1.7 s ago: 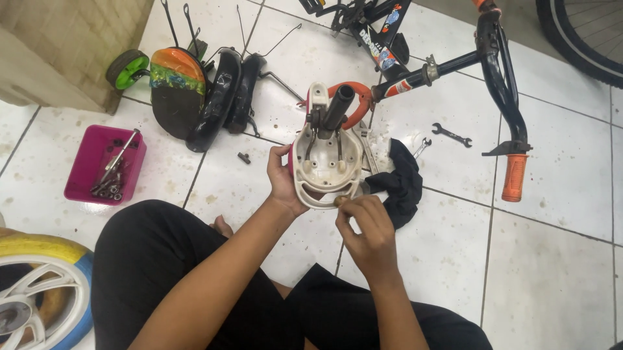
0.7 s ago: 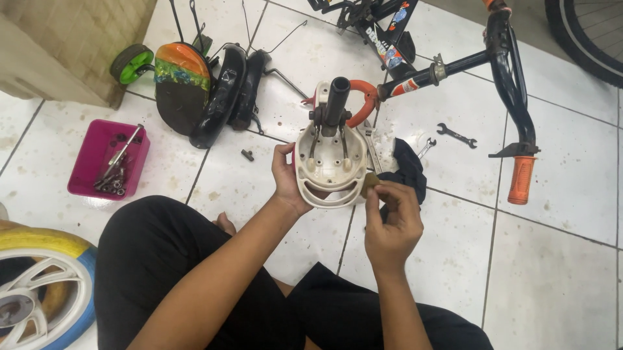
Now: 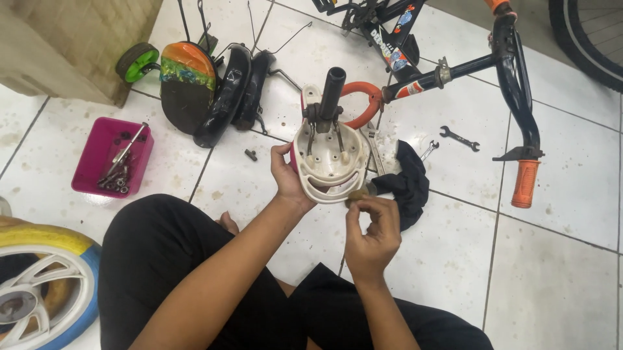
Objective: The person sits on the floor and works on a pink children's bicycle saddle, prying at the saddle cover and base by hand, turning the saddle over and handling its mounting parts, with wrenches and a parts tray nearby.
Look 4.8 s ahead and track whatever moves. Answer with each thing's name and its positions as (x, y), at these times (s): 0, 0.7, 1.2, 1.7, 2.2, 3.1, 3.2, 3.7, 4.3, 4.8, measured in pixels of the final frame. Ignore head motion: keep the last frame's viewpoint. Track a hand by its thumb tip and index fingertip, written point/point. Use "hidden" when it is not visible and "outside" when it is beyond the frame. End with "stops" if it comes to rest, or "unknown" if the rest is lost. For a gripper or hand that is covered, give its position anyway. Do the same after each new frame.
pink and white bicycle saddle with seat post: (329, 152) (326, 153) (329, 153) (331, 154) (334, 163) (346, 164) (342, 169) (330, 183) (325, 185) (321, 181)
small brown scouring pad: (358, 196) (319, 198) (327, 199) (355, 203) (370, 198) (385, 198) (381, 199) (353, 199) (334, 203) (332, 203)
left hand: (286, 148)/(315, 133) (301, 155)/(312, 145) (304, 158)/(318, 150) (290, 152)/(318, 140) (295, 154)/(327, 145) (340, 146)/(339, 139) (333, 153)/(334, 142) (336, 150)/(313, 162) (320, 154)/(301, 167) (320, 167)/(299, 201)
right hand: (356, 202)/(356, 205) (319, 201)/(314, 206) (330, 202)/(321, 210) (355, 208)/(354, 214) (368, 204)/(374, 210) (369, 191)/(376, 178) (362, 193)/(374, 180) (338, 197)/(352, 183) (324, 200)/(336, 187) (321, 200)/(332, 189)

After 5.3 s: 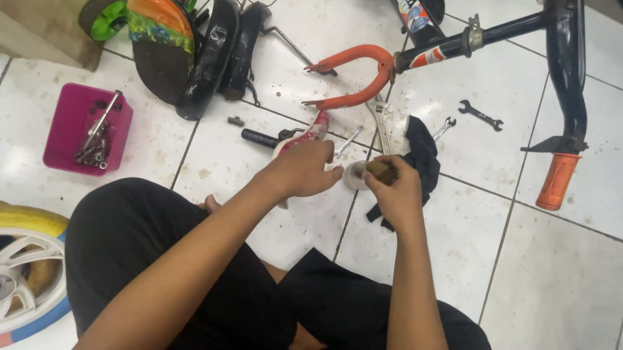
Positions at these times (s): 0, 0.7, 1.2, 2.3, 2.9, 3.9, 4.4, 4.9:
pink and white bicycle saddle with seat post: (297, 143) (287, 164) (287, 164) (287, 164) (287, 164) (287, 164) (289, 178) (295, 167)
small brown scouring pad: (380, 172) (360, 179) (366, 181) (374, 183) (375, 182) (382, 179) (333, 171) (306, 150)
left hand: (337, 168)/(327, 162) (353, 197)/(360, 166) (356, 200)/(362, 170) (358, 199)/(363, 169) (358, 198)/(363, 168) (347, 192)/(360, 157) (300, 154)/(315, 149) (272, 156)/(283, 140)
right hand: (364, 178)/(374, 163) (363, 190)/(366, 183) (367, 192)/(369, 184) (368, 186)/(368, 177) (370, 183)/(368, 178) (375, 178)/(373, 173) (333, 166)/(337, 155) (308, 143)/(310, 135)

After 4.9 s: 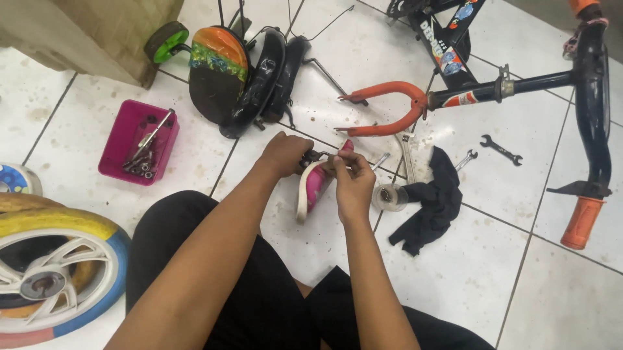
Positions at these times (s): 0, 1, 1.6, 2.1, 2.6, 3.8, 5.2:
pink and white bicycle saddle with seat post: (315, 181) (348, 202) (357, 199) (356, 200) (355, 198) (357, 199) (360, 195)
small brown scouring pad: (331, 165) (418, 173) (388, 183) (382, 187) hidden hidden (366, 203)
left hand: (295, 169)/(307, 155) (336, 166)/(347, 171) (344, 163)/(356, 167) (346, 165)/(359, 167) (348, 165)/(360, 165) (347, 165)/(357, 165) (341, 166)/(353, 164)
right hand: (334, 159)/(336, 152) (410, 178)/(419, 167) (381, 190)/(382, 184) (378, 195)/(378, 189) (370, 205)/(367, 204) (376, 202)/(372, 198) (367, 213)/(364, 205)

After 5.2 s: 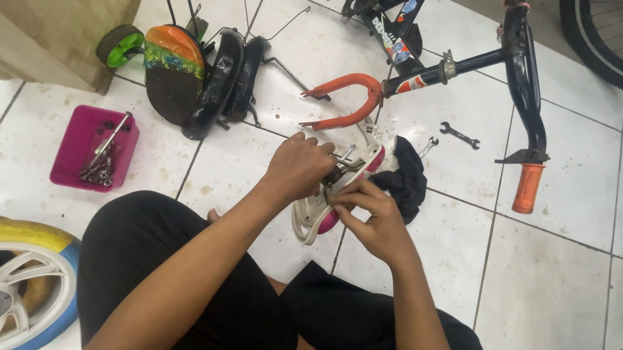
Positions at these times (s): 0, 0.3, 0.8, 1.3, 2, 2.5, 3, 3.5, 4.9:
pink and white bicycle saddle with seat post: (331, 192) (329, 193) (328, 188) (323, 183) (326, 168) (329, 164) (336, 163) (339, 177) (340, 188)
small brown scouring pad: (332, 198) (333, 194) (336, 182) (331, 184) (324, 188) (333, 185) (341, 183) (348, 180) (357, 177)
left hand: (310, 165)/(321, 162) (304, 165)/(317, 163) (301, 157)/(315, 153) (300, 152)/(311, 150) (296, 148)/(304, 142) (299, 146)/(308, 136) (302, 145)/(316, 136) (311, 152)/(326, 145) (319, 159)/(331, 156)
right hand: (334, 208)/(331, 200) (337, 206)/(331, 198) (341, 192)/(331, 186) (331, 200)/(319, 192) (321, 194)/(321, 185) (318, 214)/(317, 213) (326, 211)/(324, 209) (347, 185)/(346, 183) (355, 182)/(356, 180)

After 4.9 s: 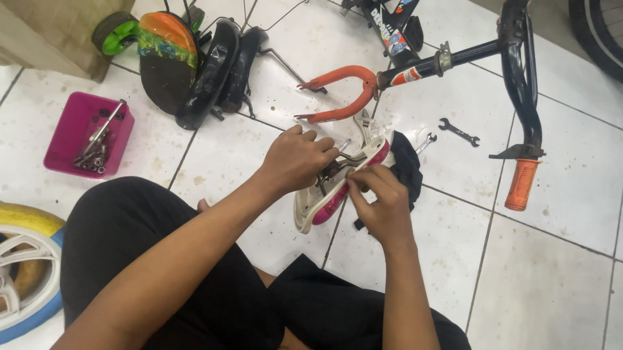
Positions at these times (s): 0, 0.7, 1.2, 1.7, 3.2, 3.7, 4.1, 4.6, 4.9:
small brown scouring pad: (350, 174) (386, 157) (360, 171) (357, 169) (356, 164) (361, 164) (349, 170) (340, 173) (350, 168)
right hand: (348, 179)/(348, 177) (383, 164)/(384, 164) (356, 178)/(358, 175) (355, 174)/(355, 171) (357, 171)/(357, 167) (361, 170)/(359, 167) (351, 173)/(352, 171) (336, 178)/(334, 181) (322, 194)/(323, 192)

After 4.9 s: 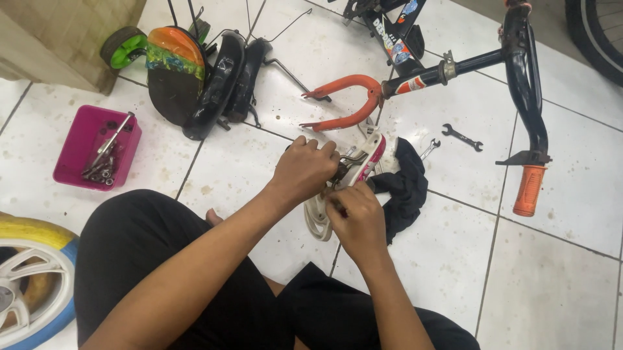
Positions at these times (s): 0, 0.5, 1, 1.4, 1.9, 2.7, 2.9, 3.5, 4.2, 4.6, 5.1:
pink and white bicycle saddle with seat post: (341, 183) (342, 180) (345, 183) (342, 180) (342, 170) (335, 149) (340, 158) (332, 189) (322, 179) (317, 170) (315, 169)
small brown scouring pad: (354, 175) (372, 166) (390, 157) (368, 164) (351, 179) (339, 188) (370, 168) (360, 176) (349, 166) (345, 164) (379, 171)
left hand: (322, 159)/(327, 157) (322, 158)/(331, 155) (324, 155)/(340, 152) (321, 150)/(335, 148) (310, 153)/(330, 144) (292, 139)/(311, 125) (300, 146)/(321, 134) (335, 182)/(338, 160) (314, 166)/(318, 158) (316, 148)/(328, 141) (328, 120)/(330, 139)
right hand: (326, 200)/(328, 198) (334, 190)/(333, 188) (392, 164)/(396, 165) (366, 170)/(370, 171) (349, 184)/(354, 185) (341, 194)/(347, 191) (373, 172)/(381, 157) (360, 169)/(354, 170) (326, 158)/(337, 153) (319, 156)/(338, 150) (374, 184)/(373, 163)

